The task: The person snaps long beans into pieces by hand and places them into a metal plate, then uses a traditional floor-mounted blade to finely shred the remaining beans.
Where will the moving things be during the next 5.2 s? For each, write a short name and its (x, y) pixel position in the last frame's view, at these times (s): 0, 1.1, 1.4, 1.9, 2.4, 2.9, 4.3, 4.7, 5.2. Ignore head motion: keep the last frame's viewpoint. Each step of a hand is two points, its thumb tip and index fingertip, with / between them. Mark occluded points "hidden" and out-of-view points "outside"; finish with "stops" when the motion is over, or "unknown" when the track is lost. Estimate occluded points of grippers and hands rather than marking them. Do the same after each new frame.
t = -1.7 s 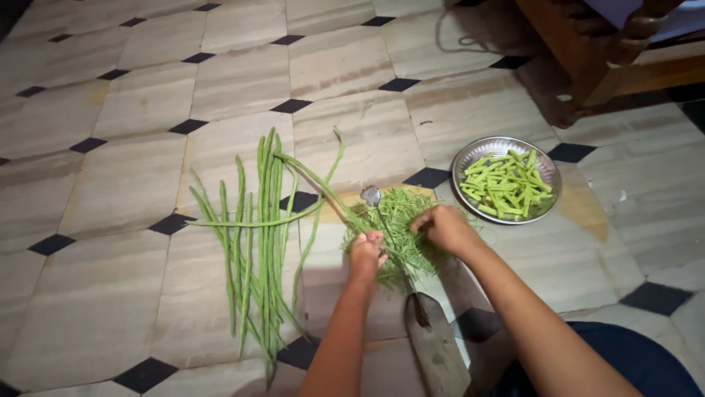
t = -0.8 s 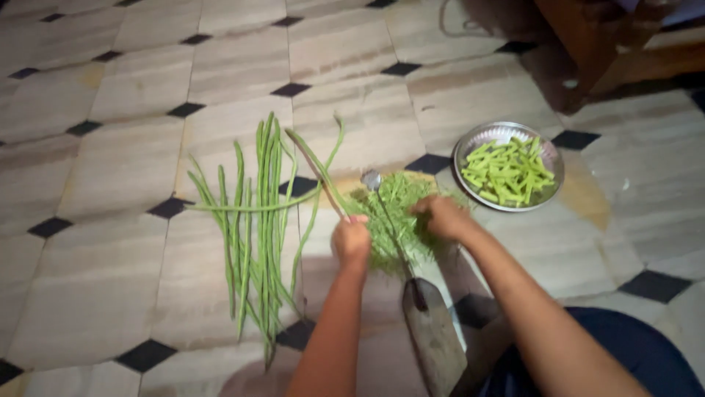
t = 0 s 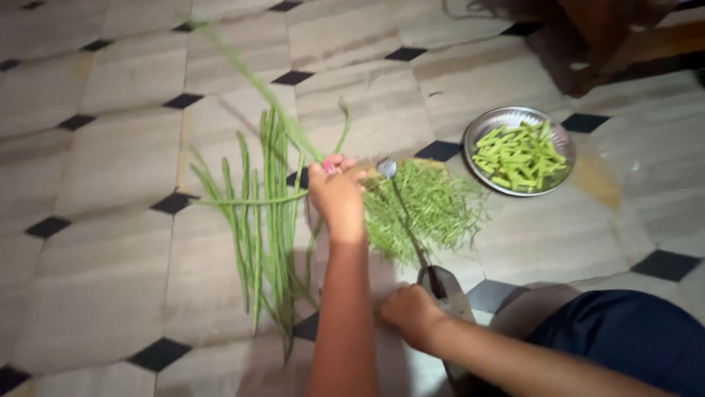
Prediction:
long green bean pod: (275, 107) (276, 110) (264, 94) (270, 99) (244, 104) (252, 97) (208, 130) (202, 127) (201, 117)
pile of green bean shreds: (421, 210) (405, 216) (409, 214) (406, 208) (410, 218) stops
left hand: (343, 170)/(340, 161) (331, 168)/(340, 160) (330, 157)/(344, 153) (331, 154)/(344, 151) (304, 157)/(315, 150) (299, 154)/(314, 145) (261, 174)/(259, 153) stops
right hand: (411, 326)/(406, 323) (458, 221)/(456, 200) (459, 209)/(464, 190) (437, 190)/(441, 167) (421, 149)/(418, 145) (385, 169)/(384, 169) (470, 241)/(472, 223) (483, 228)/(487, 214) (435, 227)/(463, 183)

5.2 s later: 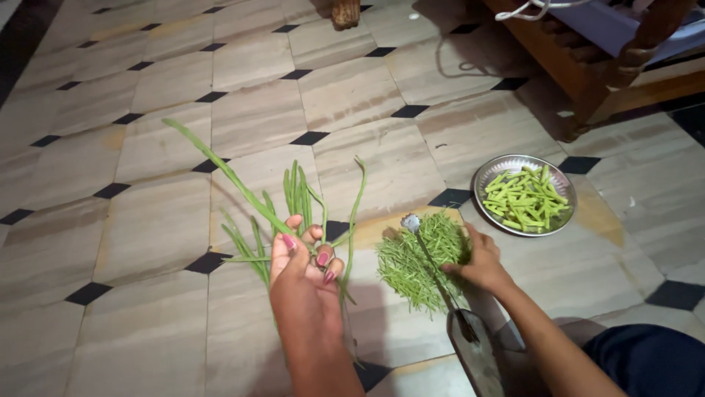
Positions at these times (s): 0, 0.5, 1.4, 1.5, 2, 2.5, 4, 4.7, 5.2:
pile of green bean shreds: (424, 260) (419, 269) (414, 259) (412, 261) (403, 270) (403, 270) (399, 283) (443, 268) (435, 272)
right hand: (448, 268)/(469, 225) (441, 273)/(426, 235) (422, 229)/(404, 213) (413, 237)/(392, 224) (424, 217)/(416, 220) (430, 240)/(417, 235) (385, 292)/(370, 278) (397, 275)/(409, 244) (460, 221)/(454, 215)

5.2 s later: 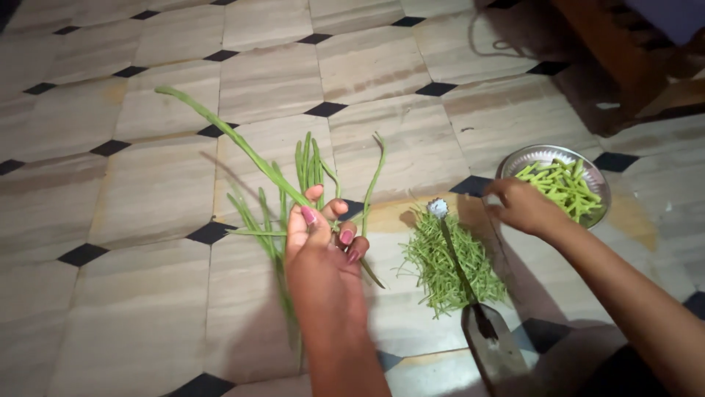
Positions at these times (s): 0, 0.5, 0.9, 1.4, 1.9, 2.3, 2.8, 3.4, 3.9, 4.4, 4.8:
long green bean pod: (267, 169) (278, 173) (277, 171) (274, 173) (277, 174) (279, 167) (280, 168) (288, 164) (286, 173) (284, 177) (342, 179)
pile of green bean shreds: (454, 262) (472, 274) (507, 278) (522, 278) (561, 275) stops
left hand: (314, 209)/(315, 191) (318, 211)/(320, 192) (327, 217)/(320, 193) (315, 213)/(317, 194) (319, 213)/(320, 196) (323, 214)/(321, 196) (322, 207)/(324, 188) (327, 204)/(329, 188) (328, 207)/(325, 184) (331, 216)/(330, 198) (364, 314)/(381, 301)
right hand: (486, 210)/(480, 203) (489, 269)/(457, 252) (541, 277)/(517, 258) (490, 283)/(484, 275) (450, 221)/(441, 205) (415, 223)/(400, 201) (493, 261)/(469, 239) (404, 251)/(388, 217) (468, 260)/(455, 224) (512, 299)/(497, 271) (478, 360)/(467, 341)

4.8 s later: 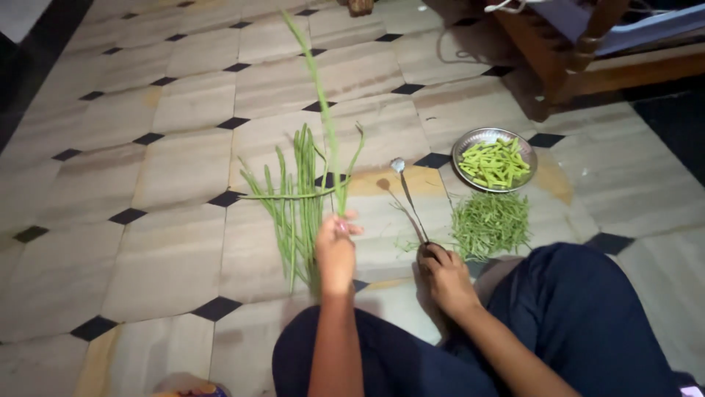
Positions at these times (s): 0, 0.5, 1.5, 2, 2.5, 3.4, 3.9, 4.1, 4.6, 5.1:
long green bean pod: (328, 127) (399, 158) (369, 166) (371, 168) (354, 168) (360, 165) (301, 157) (296, 169) (286, 173) (300, 168)
curved blade on wooden base: (431, 253) (444, 257) stops
left hand: (343, 213)/(354, 207) (411, 242)/(423, 235) (369, 230)/(380, 224) (371, 228)/(385, 224) (367, 225)/(377, 217) (371, 224)/(381, 217) (344, 232)/(350, 218) (335, 232)/(341, 219) (333, 234)/(337, 220) (339, 234)/(344, 220)
right hand: (432, 272)/(424, 260) (434, 306)/(441, 292) (470, 240)/(457, 234) (464, 246)/(462, 241) (416, 259)/(413, 254) (395, 268)/(411, 257) (367, 263)/(367, 233) (370, 253)/(395, 221) (358, 255)/(369, 222) (352, 209)/(373, 182)

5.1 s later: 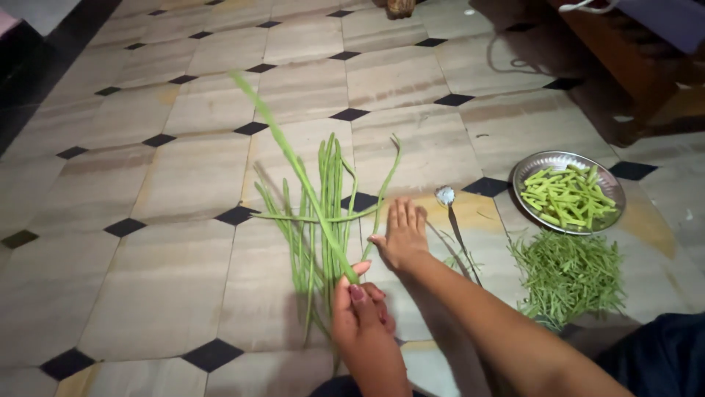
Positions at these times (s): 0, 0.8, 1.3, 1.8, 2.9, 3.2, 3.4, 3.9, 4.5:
long green bean pod: (308, 190) (314, 196) (327, 201) (338, 198) (354, 207) (359, 201) (364, 200) (352, 218) (360, 224)
left hand: (356, 285)/(364, 265) (358, 286)/(366, 264) (362, 290)/(371, 267) (365, 287)/(375, 269) (369, 292)/(378, 276) (376, 282)/(386, 269) (379, 280)/(389, 266) (368, 285)/(378, 268) (372, 286)/(382, 269)
right hand: (370, 236)/(397, 203) (390, 261)/(426, 226) (490, 247)/(482, 210) (469, 274)/(442, 236) (458, 274)/(428, 262) (480, 268)/(450, 253) (506, 272)/(473, 257) (547, 273)/(542, 266) (525, 288)/(522, 281)

